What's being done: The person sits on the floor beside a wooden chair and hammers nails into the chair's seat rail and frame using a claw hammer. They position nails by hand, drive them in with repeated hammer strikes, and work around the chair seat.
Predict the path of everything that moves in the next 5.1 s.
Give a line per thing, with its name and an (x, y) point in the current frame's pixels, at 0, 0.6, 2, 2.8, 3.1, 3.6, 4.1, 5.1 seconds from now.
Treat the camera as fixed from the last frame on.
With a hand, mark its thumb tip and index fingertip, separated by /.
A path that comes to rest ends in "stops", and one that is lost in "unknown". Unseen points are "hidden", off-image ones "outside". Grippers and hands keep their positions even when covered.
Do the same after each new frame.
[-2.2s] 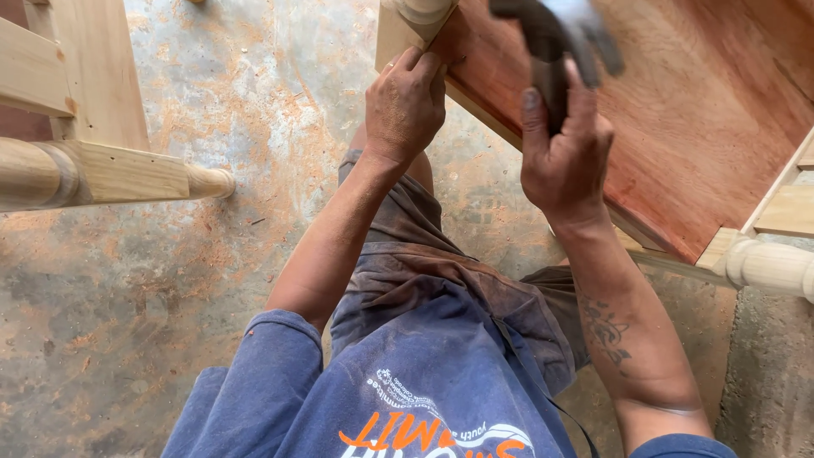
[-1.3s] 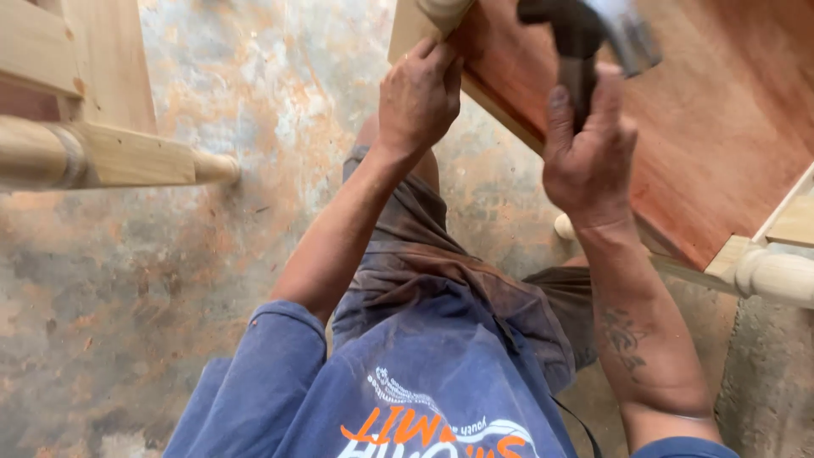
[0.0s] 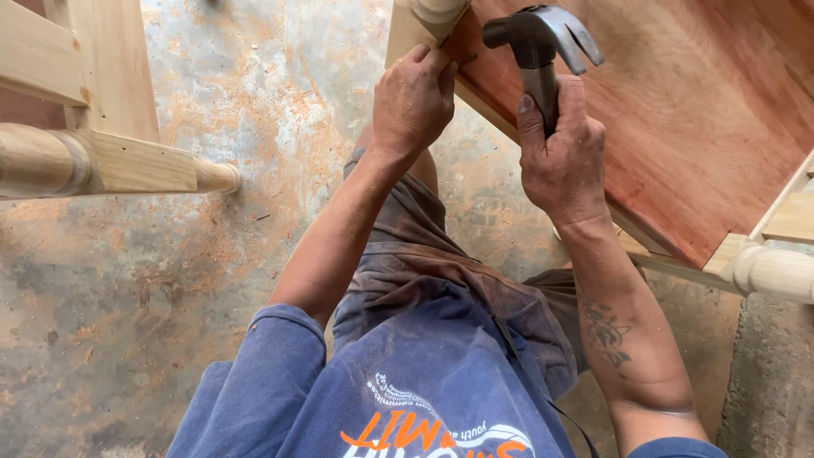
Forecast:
claw hammer: (539, 70) (540, 60) (576, 57) (527, 63) (654, 144) (629, 344) (722, 321) (732, 298)
steel nail: (466, 60) (465, 61) hidden hidden hidden (645, 228) (689, 241) (690, 241)
left hand: (454, 64)/(443, 72) (453, 66)/(444, 73) (458, 61)/(453, 65) (457, 64)/(447, 75) (451, 84)/(442, 93) (630, 229)/(619, 226) (670, 229)/(672, 225) (683, 227)/(679, 224)
right hand: (525, 93)/(540, 90) (515, 87)/(535, 61) (555, 78)/(570, 79) (539, 82)/(551, 65) (617, 168)/(619, 175) (615, 348)/(607, 352) (701, 325)/(697, 331) (713, 303)/(713, 309)

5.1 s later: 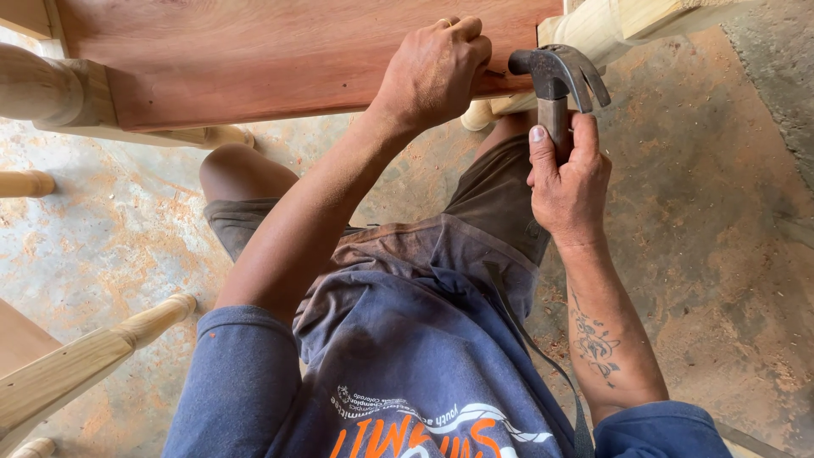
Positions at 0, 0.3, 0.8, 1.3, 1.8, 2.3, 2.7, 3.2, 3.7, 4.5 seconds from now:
claw hammer: (552, 104) (550, 104) (563, 84) (547, 91) (565, 93) (547, 96) (550, 92) (495, 112) (415, 113) (384, 93)
steel nail: (493, 74) (496, 71) (495, 72) (495, 74) (496, 76) (497, 72) (498, 71) (345, 74) (333, 87) (335, 85)
left hand: (475, 67)/(471, 67) (471, 63)/(469, 56) (471, 68)/(471, 58) (472, 69)/(473, 56) (469, 72)/(471, 59) (478, 70)/(473, 59) (477, 75)/(475, 63) (327, 72)/(323, 73) (300, 87)/(300, 87) (309, 85)/(308, 84)
right hand: (535, 127)/(550, 127) (535, 123)/(560, 105) (556, 108)/(573, 102) (550, 116)/(565, 100) (547, 120)/(573, 91) (540, 116)/(564, 100) (543, 117)/(566, 100) (486, 137)/(501, 129) (406, 140)/(424, 119) (380, 121)/(402, 110)

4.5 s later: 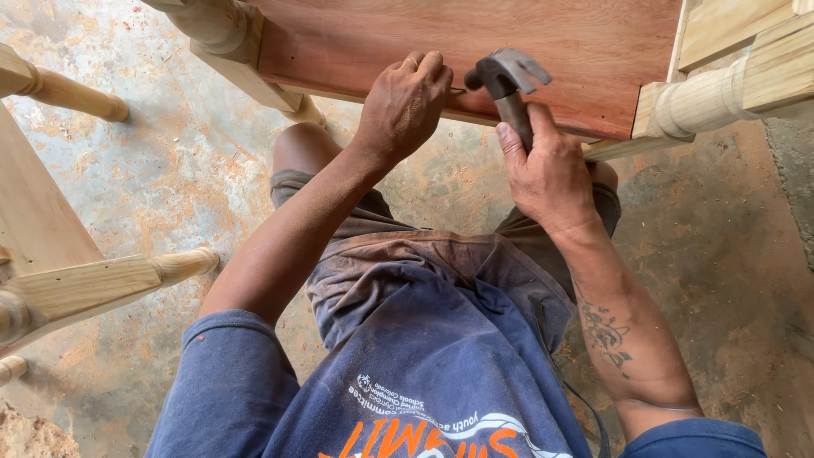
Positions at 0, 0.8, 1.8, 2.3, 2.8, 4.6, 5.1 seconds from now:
claw hammer: (511, 104) (509, 107) (518, 104) (505, 103) (516, 237) (616, 181) (561, 201)
wooden armchair with reddish seat: (471, 36) (471, 36) (471, 36) (471, 36) (471, 36) outside outside
steel nail: (457, 89) (457, 92) (457, 91) (455, 92) (264, 159) hidden hidden
left hand: (435, 83)/(434, 82) (436, 87)/(434, 85) (434, 85)/(433, 82) (433, 85)/(430, 84) (273, 167)/(282, 171) unknown
right hand: (501, 128)/(520, 124) (500, 130)/(517, 126) (509, 126)/(522, 121) (508, 122)/(525, 112) (508, 253)/(510, 257) (655, 145)/(658, 131) (519, 237)/(522, 231)

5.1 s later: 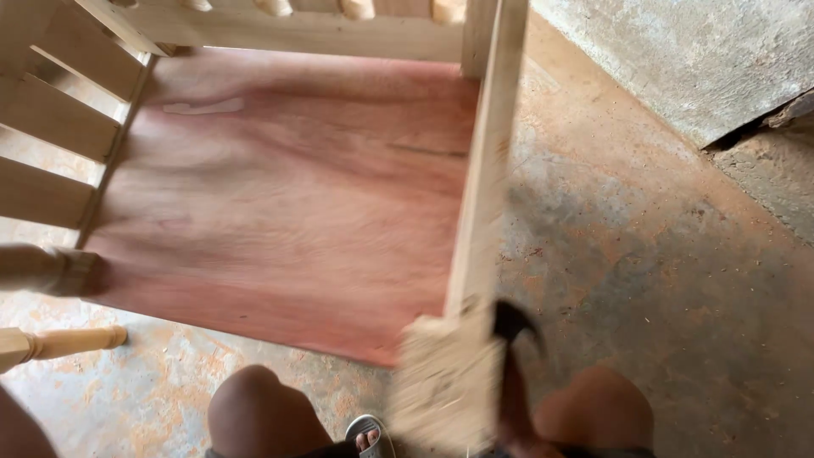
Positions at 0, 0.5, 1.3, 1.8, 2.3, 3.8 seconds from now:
claw hammer: (511, 337) (439, 359) (664, 276) (799, 17) outside outside
wooden armchair with reddish seat: (293, 178) (253, 202) (154, 53) stops
right hand: (477, 390)/(480, 381) (416, 376)/(419, 375) (637, 265)/(639, 283) (775, 15)/(763, 46) outside outside

